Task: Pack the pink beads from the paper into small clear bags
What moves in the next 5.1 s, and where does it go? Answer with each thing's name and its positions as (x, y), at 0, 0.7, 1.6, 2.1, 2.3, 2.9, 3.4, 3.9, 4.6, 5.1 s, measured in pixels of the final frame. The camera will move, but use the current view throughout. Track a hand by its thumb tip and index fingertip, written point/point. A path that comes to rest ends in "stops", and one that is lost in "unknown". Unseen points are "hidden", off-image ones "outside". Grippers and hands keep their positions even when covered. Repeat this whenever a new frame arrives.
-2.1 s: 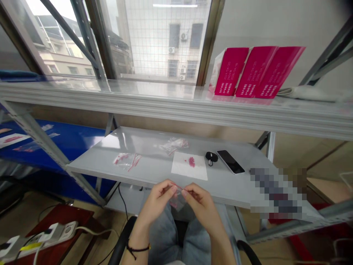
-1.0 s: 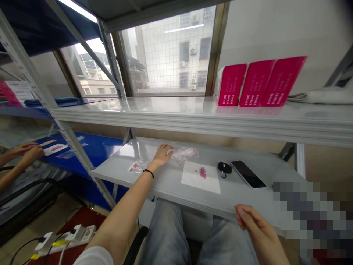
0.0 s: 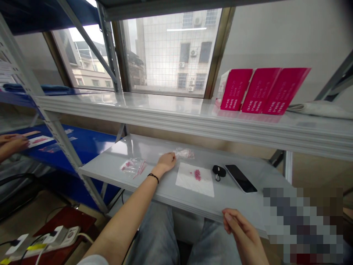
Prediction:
small clear zip bag: (178, 155) (201, 207) (194, 212) (190, 215) (186, 213) (188, 221) (186, 220) (181, 197) (184, 172) (185, 172)
left hand: (175, 158)/(175, 159) (199, 218)/(203, 220) (192, 219)/(197, 221) (184, 217)/(188, 222) (181, 213)/(185, 220) (192, 247)/(191, 203) (188, 231)/(194, 210) (189, 204)/(187, 188) (189, 179)/(189, 166) (191, 177)/(191, 167)
right hand: (226, 215)/(222, 215) (203, 216)/(201, 223) (196, 212)/(198, 212) (196, 216)/(195, 218) (194, 224)/(184, 225) (195, 222)/(187, 228) (190, 222)/(185, 229) (208, 181)/(204, 179) (204, 178)/(199, 177) (203, 178)/(199, 179)

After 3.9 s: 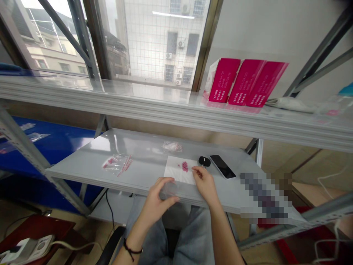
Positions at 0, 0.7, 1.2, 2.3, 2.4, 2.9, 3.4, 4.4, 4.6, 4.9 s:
small clear zip bag: (169, 190) (171, 166) (173, 165) (173, 166) (174, 166) (172, 164) stops
left hand: (177, 196)/(175, 181) (177, 171)/(177, 159) (179, 170)/(179, 160) (180, 173)/(180, 163) (180, 173)/(180, 163) (179, 169)/(179, 161) (179, 169)/(178, 161) stops
right hand: (195, 172)/(191, 170) (191, 170)/(186, 169) (190, 170)/(187, 170) (190, 167)/(189, 169) (188, 165)/(186, 167) (185, 161)/(181, 162) (182, 162)/(179, 164) (191, 164)/(186, 164) stops

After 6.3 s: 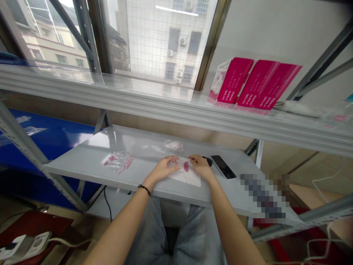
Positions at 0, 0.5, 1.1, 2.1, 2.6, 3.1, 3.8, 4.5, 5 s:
small clear zip bag: (173, 163) (173, 163) (173, 163) (176, 167) (180, 172) (177, 173) (182, 179) (182, 186) (181, 190)
left hand: (181, 167)/(181, 160) (181, 167)/(181, 160) (181, 167)/(181, 159) (181, 167)/(179, 159) (177, 164)/(178, 159) (173, 163)/(174, 165) (179, 169)/(179, 174) (183, 178)/(182, 181) (184, 181)/(183, 185)
right hand: (192, 160)/(187, 159) (191, 163)/(187, 163) (183, 158)/(180, 158) (182, 166)/(181, 164) (188, 165)/(186, 167) (185, 168)/(185, 163) (188, 171)/(188, 175) (184, 177)/(183, 182) (184, 181)/(181, 185)

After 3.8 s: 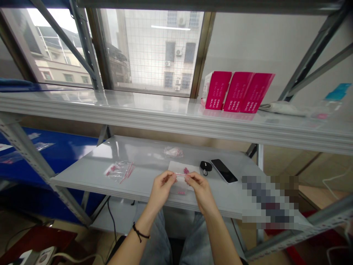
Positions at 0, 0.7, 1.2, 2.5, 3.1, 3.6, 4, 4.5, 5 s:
small clear zip bag: (180, 185) (180, 192) (179, 196) (175, 211) (155, 204) (133, 176) (123, 164) (122, 169) (122, 169)
left hand: (177, 175)/(177, 180) (181, 184)/(180, 187) (181, 187)/(181, 191) (173, 201)/(168, 211) (149, 191)/(150, 199) unknown
right hand: (186, 177)/(186, 180) (182, 183)/(182, 188) (182, 187)/(180, 191) (181, 201)/(185, 211) (176, 208)/(173, 210) (191, 206)/(187, 210) (207, 197)/(203, 201) (211, 186)/(207, 189) (207, 190)/(204, 196)

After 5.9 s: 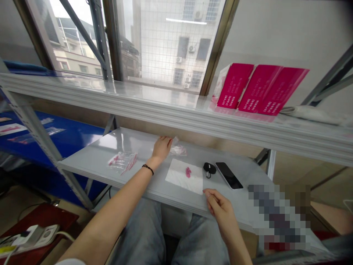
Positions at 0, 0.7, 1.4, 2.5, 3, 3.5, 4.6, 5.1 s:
small clear zip bag: (174, 143) (188, 200) (183, 200) (174, 207) (174, 220) (172, 215) (174, 203) (170, 212)
left hand: (172, 141)/(173, 142) (182, 201)/(185, 206) (174, 198)/(177, 200) (175, 218)/(178, 195) (181, 248)/(184, 198) (181, 234)/(183, 200) (175, 209)/(176, 189) (178, 214)/(182, 199)
right hand: (205, 192)/(202, 193) (195, 193)/(193, 199) (188, 194)/(187, 189) (179, 214)/(175, 217) (181, 224)/(181, 232) (182, 220)/(180, 226) (181, 214)/(178, 200) (170, 222)/(168, 223)

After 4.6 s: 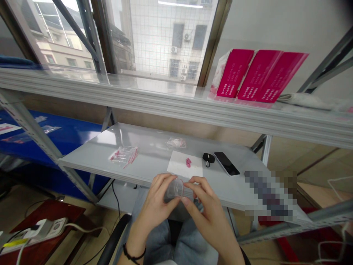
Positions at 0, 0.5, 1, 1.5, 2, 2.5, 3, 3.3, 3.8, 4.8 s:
small clear zip bag: (176, 190) (173, 198) (173, 198) (170, 169) (175, 163) stops
left hand: (177, 196)/(178, 178) (181, 199)/(184, 186) (183, 202)/(184, 187) (177, 175)/(175, 163) (180, 167)/(179, 158) stops
right hand: (184, 199)/(180, 187) (175, 207)/(172, 207) (174, 211)/(171, 197) (203, 169)/(199, 167) (194, 162)/(188, 161) (196, 164)/(190, 161) stops

